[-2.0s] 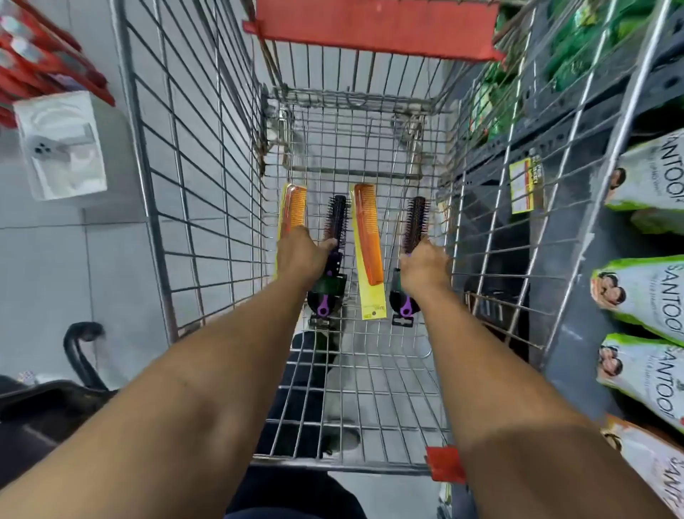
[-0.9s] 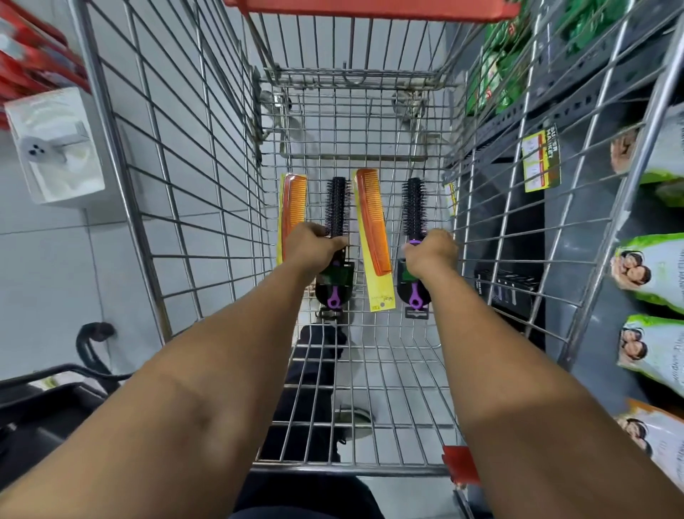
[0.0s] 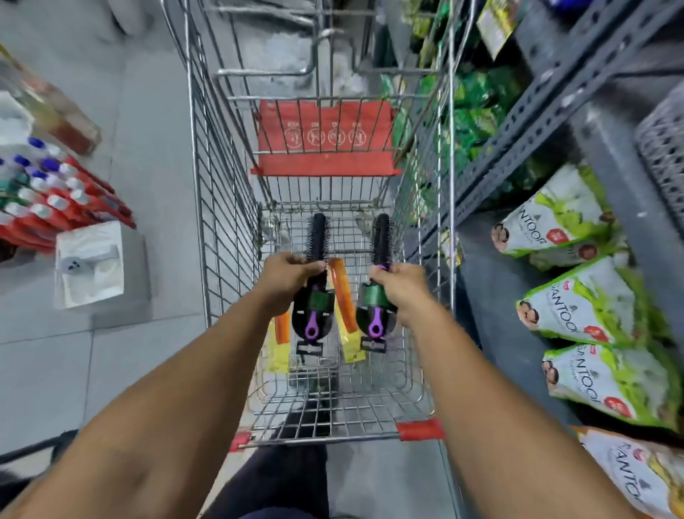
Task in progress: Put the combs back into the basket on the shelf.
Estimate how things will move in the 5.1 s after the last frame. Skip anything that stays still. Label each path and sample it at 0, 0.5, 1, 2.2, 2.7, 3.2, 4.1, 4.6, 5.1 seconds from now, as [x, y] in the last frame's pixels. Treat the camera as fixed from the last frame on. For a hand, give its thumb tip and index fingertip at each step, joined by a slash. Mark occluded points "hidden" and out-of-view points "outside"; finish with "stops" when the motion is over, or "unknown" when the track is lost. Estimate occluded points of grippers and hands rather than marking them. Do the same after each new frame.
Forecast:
round black hairbrush with purple handle: [314, 282] [321, 257] [451, 230] outside outside outside outside outside outside
round black hairbrush with purple handle: [378, 280] [407, 261] [572, 254] outside outside outside outside outside outside
left hand: [326, 265]/[318, 268] [337, 235]/[324, 236] [505, 204]/[473, 211] outside outside outside outside outside outside
right hand: [366, 270]/[373, 276] [391, 243]/[398, 257] [553, 215]/[569, 245] outside outside outside outside outside outside

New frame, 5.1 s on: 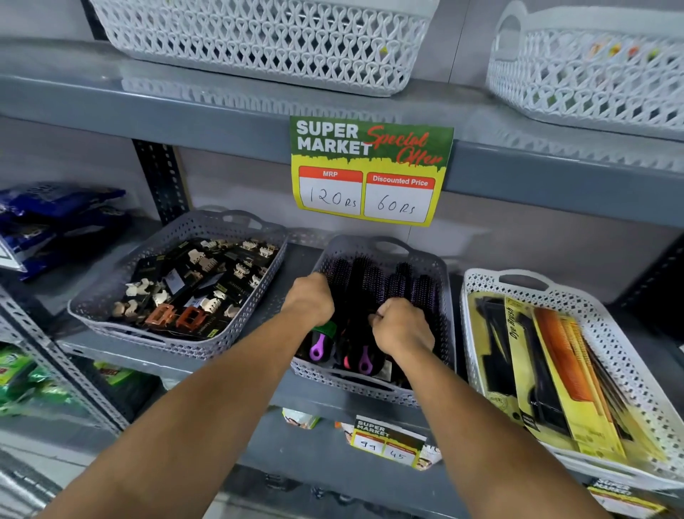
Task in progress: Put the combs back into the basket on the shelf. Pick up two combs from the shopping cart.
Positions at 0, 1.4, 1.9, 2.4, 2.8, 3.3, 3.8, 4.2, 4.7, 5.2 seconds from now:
left hand: [314, 302]/[317, 294] outside outside outside outside outside outside outside outside outside
right hand: [372, 314]/[375, 320] [17, 442]/[26, 391] outside outside outside outside outside outside outside outside

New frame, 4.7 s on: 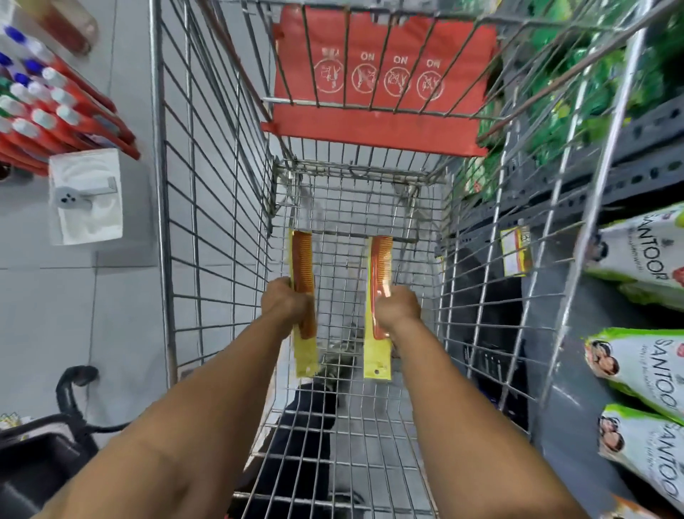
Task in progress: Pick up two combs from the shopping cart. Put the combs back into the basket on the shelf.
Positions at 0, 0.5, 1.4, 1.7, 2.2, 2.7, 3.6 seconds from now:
orange comb on yellow card: [303, 303] [330, 277] hidden hidden hidden outside outside
orange comb on yellow card: [378, 307] [434, 313] hidden hidden hidden hidden outside
left hand: [309, 295]/[306, 291] [347, 269]/[348, 263] unknown
right hand: [379, 299]/[379, 297] [454, 297]/[441, 292] unknown

